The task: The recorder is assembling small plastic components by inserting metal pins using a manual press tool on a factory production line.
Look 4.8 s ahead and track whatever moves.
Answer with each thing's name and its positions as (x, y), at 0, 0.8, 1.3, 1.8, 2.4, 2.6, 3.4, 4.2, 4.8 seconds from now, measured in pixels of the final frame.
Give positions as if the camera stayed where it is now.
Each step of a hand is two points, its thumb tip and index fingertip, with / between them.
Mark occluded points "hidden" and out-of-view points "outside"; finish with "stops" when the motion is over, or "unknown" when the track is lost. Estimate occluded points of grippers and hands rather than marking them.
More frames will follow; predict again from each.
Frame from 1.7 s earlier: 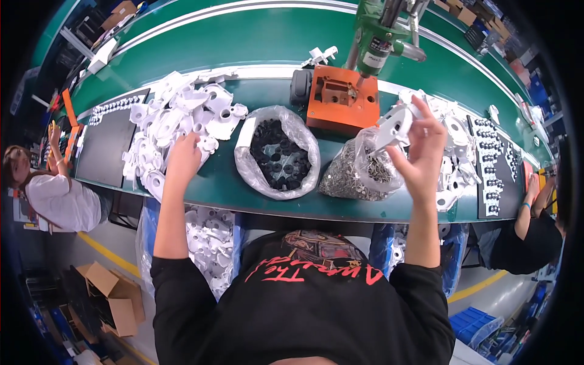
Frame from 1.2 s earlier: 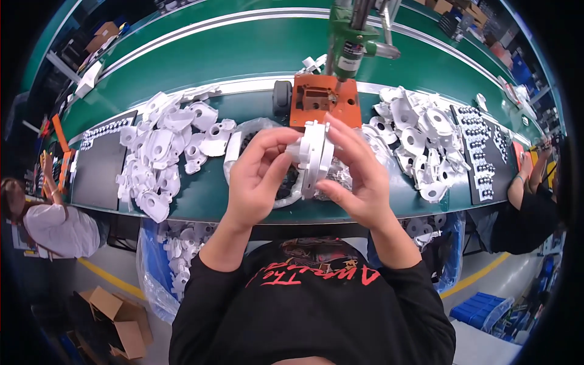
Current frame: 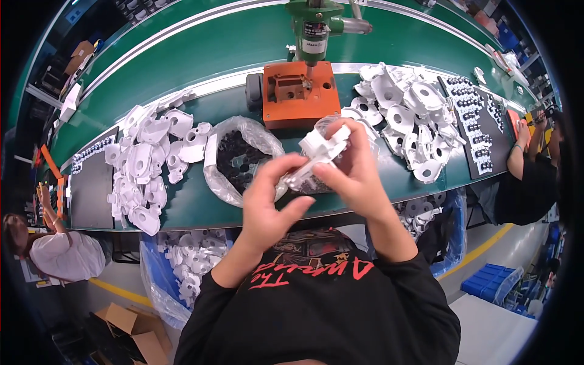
white plastic housing with tube socket: (316, 149) (300, 80) (297, 87) stops
white plastic cover plate: (324, 158) (303, 85) (300, 91) (293, 90) (293, 90) (293, 90) (293, 90) (293, 90) (297, 87)
small metal pin: hidden hidden hidden hidden hidden hidden hidden (340, 153) (314, 78)
left hand: (302, 187)/(286, 152) (287, 94)/(289, 86) (291, 103)/(291, 91) (257, 189)/(247, 185) (255, 163)/(254, 161) (255, 156)/(257, 156) (306, 68)/(303, 62) (305, 78)/(308, 75) (313, 114)/(303, 89)
right hand: (315, 170)/(325, 126) (333, 167)/(331, 155) (335, 164)/(335, 156) (336, 160)/(336, 153) (338, 162)/(338, 155) (339, 160)/(338, 154) (335, 160)/(337, 154) (347, 155)/(347, 149) (318, 78)/(319, 75)

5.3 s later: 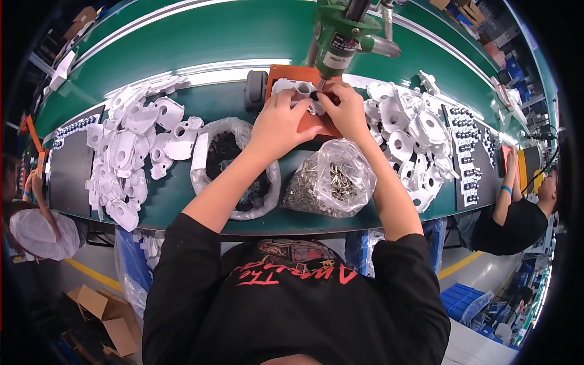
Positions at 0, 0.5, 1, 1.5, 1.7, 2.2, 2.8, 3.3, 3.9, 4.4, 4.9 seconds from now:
white plastic housing with tube socket: (298, 94) (297, 92) (294, 93) (299, 95) (297, 94) (304, 96) (274, 61) (257, 52) (259, 52) (220, 43) (305, 42)
white plastic cover plate: (300, 98) (298, 95) (296, 97) (301, 99) (299, 98) (306, 102) (274, 67) (257, 58) (259, 58) (222, 46) (305, 43)
white plastic cover plate: (418, 200) (418, 200) (418, 200) (418, 200) (418, 200) (418, 200) (418, 200) (418, 200) (419, 199) (419, 197) (428, 176)
small black plastic cap: (315, 96) (315, 96) (315, 96) (315, 96) (315, 96) (315, 96) (273, 51) (256, 41) (258, 41) hidden hidden
metal press lever with red knob: (388, 20) (388, 20) (388, 20) (442, 42) (393, 102) (394, 38) (391, 24) stops
left hand: (315, 128)/(307, 100) (315, 129)/(305, 101) (312, 136)/(306, 105) (316, 138)/(308, 110) (312, 137)/(305, 109) (299, 97)/(293, 74) (267, 58)/(262, 44) (255, 52)/(252, 34) (259, 52)/(252, 35) (221, 46)/(204, 39) (186, 136)/(175, 121)
right hand: (321, 96)/(325, 89) (322, 110)/(320, 94) (413, 42)/(409, 30) (494, 37)/(497, 20) (360, 210)/(367, 193) outside (428, 186)/(435, 170) (409, 217)/(420, 196) (413, 213)/(418, 201) (427, 204)/(432, 197) (447, 177)/(445, 163)

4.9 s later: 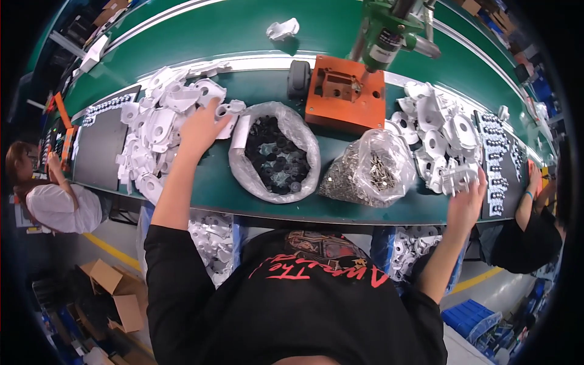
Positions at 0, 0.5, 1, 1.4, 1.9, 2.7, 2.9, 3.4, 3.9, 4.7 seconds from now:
white plastic housing with tube socket: (227, 118) (346, 170) (358, 166) (358, 164) (357, 118) (347, 85) (341, 85) stops
white plastic cover plate: (459, 178) (383, 169) (379, 173) (371, 170) (358, 133) (348, 90) (343, 89) stops
small black plastic cap: hidden hidden hidden hidden hidden hidden hidden hidden (352, 75) (352, 88)
small metal pin: hidden hidden hidden hidden hidden hidden hidden (380, 152) (420, 147) (369, 87)
left hand: (226, 119)/(215, 104) (323, 175)/(336, 146) (347, 174)/(357, 146) (350, 174)/(354, 138) (325, 142)/(325, 123) (338, 97)/(334, 93) (331, 95)/(331, 83) (269, 159)/(267, 154) (354, 65)/(345, 66) (356, 78)/(356, 72)
right hand: (476, 181)/(475, 166) (407, 122)/(378, 136) (389, 124)/(363, 137) (379, 116)/(368, 130) (409, 135)/(401, 131) (371, 181)/(372, 168) (370, 178)/(371, 170) (390, 158)/(386, 150) (422, 148)/(424, 142) (373, 88)/(373, 85)

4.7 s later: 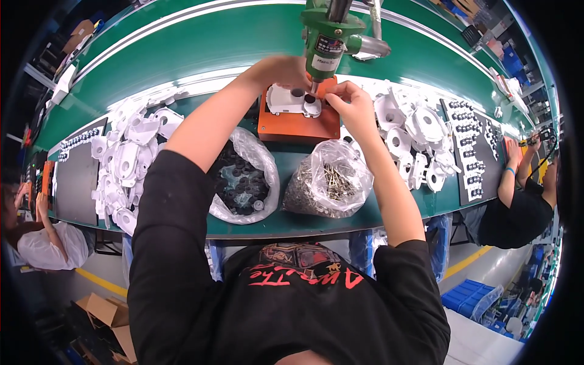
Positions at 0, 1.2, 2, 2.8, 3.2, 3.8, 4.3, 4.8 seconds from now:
white plastic housing with tube socket: (293, 100) (292, 98) (272, 101) (299, 102) (304, 96) (211, 54) stops
white plastic cover plate: (293, 104) (294, 102) (276, 104) (300, 107) (305, 103) (211, 53) stops
white plastic housing with tube socket: hidden hidden hidden hidden hidden hidden (128, 159) (141, 131)
white plastic cover plate: hidden hidden hidden hidden hidden hidden (434, 154) (430, 139)
small metal pin: (324, 95) (311, 98) hidden hidden hidden hidden hidden hidden
metal press lever with red knob: (375, 20) (375, 20) (357, 69) (378, 26) (376, 12) stops
left hand: (310, 87)/(310, 81) (303, 143)/(301, 109) (296, 146)/(290, 115) (303, 117)/(291, 93) (302, 102)/(298, 83) (238, 73)/(225, 58) (138, 167)/(113, 160) (142, 153)/(126, 128)
right hand: (329, 95)/(329, 92) (375, 85)/(369, 78) (409, 207)/(378, 185) (386, 0)/(375, 2) (420, 168)/(428, 155) (412, 174)/(420, 168) (426, 165)/(433, 161) (453, 159)/(438, 141)

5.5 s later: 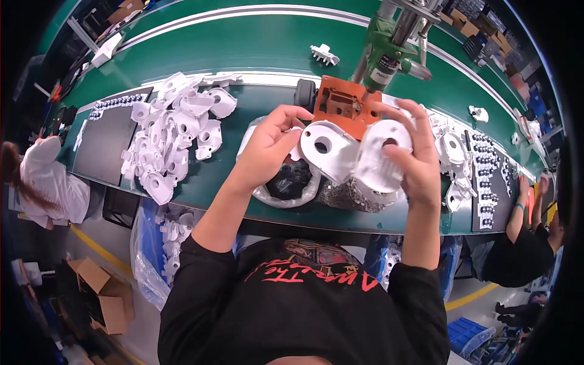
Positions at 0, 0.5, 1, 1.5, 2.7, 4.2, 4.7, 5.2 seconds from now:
white plastic housing with tube socket: (328, 151) (323, 168) (323, 181) (335, 123) (351, 99) (345, 105) stops
white plastic cover plate: (381, 157) (349, 170) (335, 185) (340, 145) (353, 104) (345, 108) stops
small black plastic cap: hidden hidden hidden hidden hidden hidden (305, 119) (361, 105)
small metal pin: hidden hidden hidden hidden hidden (374, 180) (380, 169) (408, 144)
left hand: (299, 131)/(309, 118) (325, 130)/(330, 112) (326, 134)/(331, 126) (319, 147)/(320, 137) (344, 110)/(346, 106) (276, 176)/(279, 168) (302, 115)/(301, 115) (357, 98)/(352, 93)
right hand: (386, 148)/(395, 98) (347, 150)/(337, 137) (331, 166)/(327, 147) (338, 143)/(354, 113) (369, 190)/(373, 181) (379, 185)/(379, 180) (384, 172)/(385, 167) (410, 147)/(411, 144)

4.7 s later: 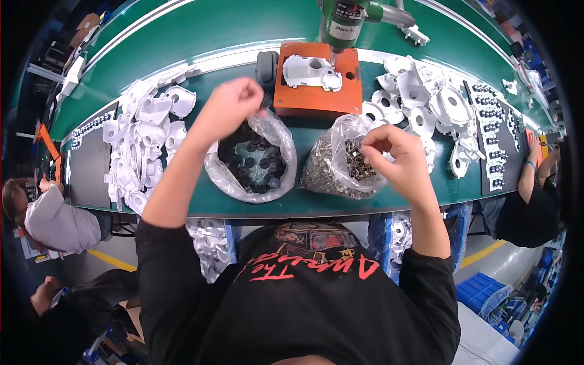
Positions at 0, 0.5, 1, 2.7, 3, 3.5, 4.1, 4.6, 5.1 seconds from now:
white plastic housing with tube socket: (311, 72) (311, 72) (311, 72) (313, 74) (314, 74) (316, 85) outside stops
white plastic cover plate: (311, 76) (311, 76) (311, 76) (315, 78) (316, 79) (316, 90) outside stops
white plastic housing with tube socket: hidden hidden hidden hidden hidden hidden (157, 112) (132, 111) (303, 134)
white plastic cover plate: hidden hidden hidden (417, 153) (417, 153) (417, 153) (418, 154) (433, 148) (329, 141)
small black plastic cap: (258, 104) (329, 69) (326, 73) (326, 73) (326, 73) (320, 68) hidden hidden hidden
small metal pin: (362, 146) (395, 108) (330, 64) hidden hidden hidden hidden hidden hidden
metal press lever with red knob: (399, 4) (399, 4) (399, 4) outside (413, 53) outside outside stops
left hand: (259, 97)/(260, 97) (325, 61)/(319, 56) (314, 50)/(311, 45) (321, 118)/(314, 85) (323, 110)/(311, 75) (310, 84)/(313, 64) (216, 64)/(201, 49) (149, 105)/(139, 105) (290, 150)/(292, 113)
right hand: (367, 149)/(367, 143) (398, 112)/(399, 107) (337, 64)/(337, 62) (427, 147)/(397, 116) (426, 224)/(401, 188) outside (416, 159)/(427, 144) (425, 150)/(441, 135) (314, 185)/(340, 101)

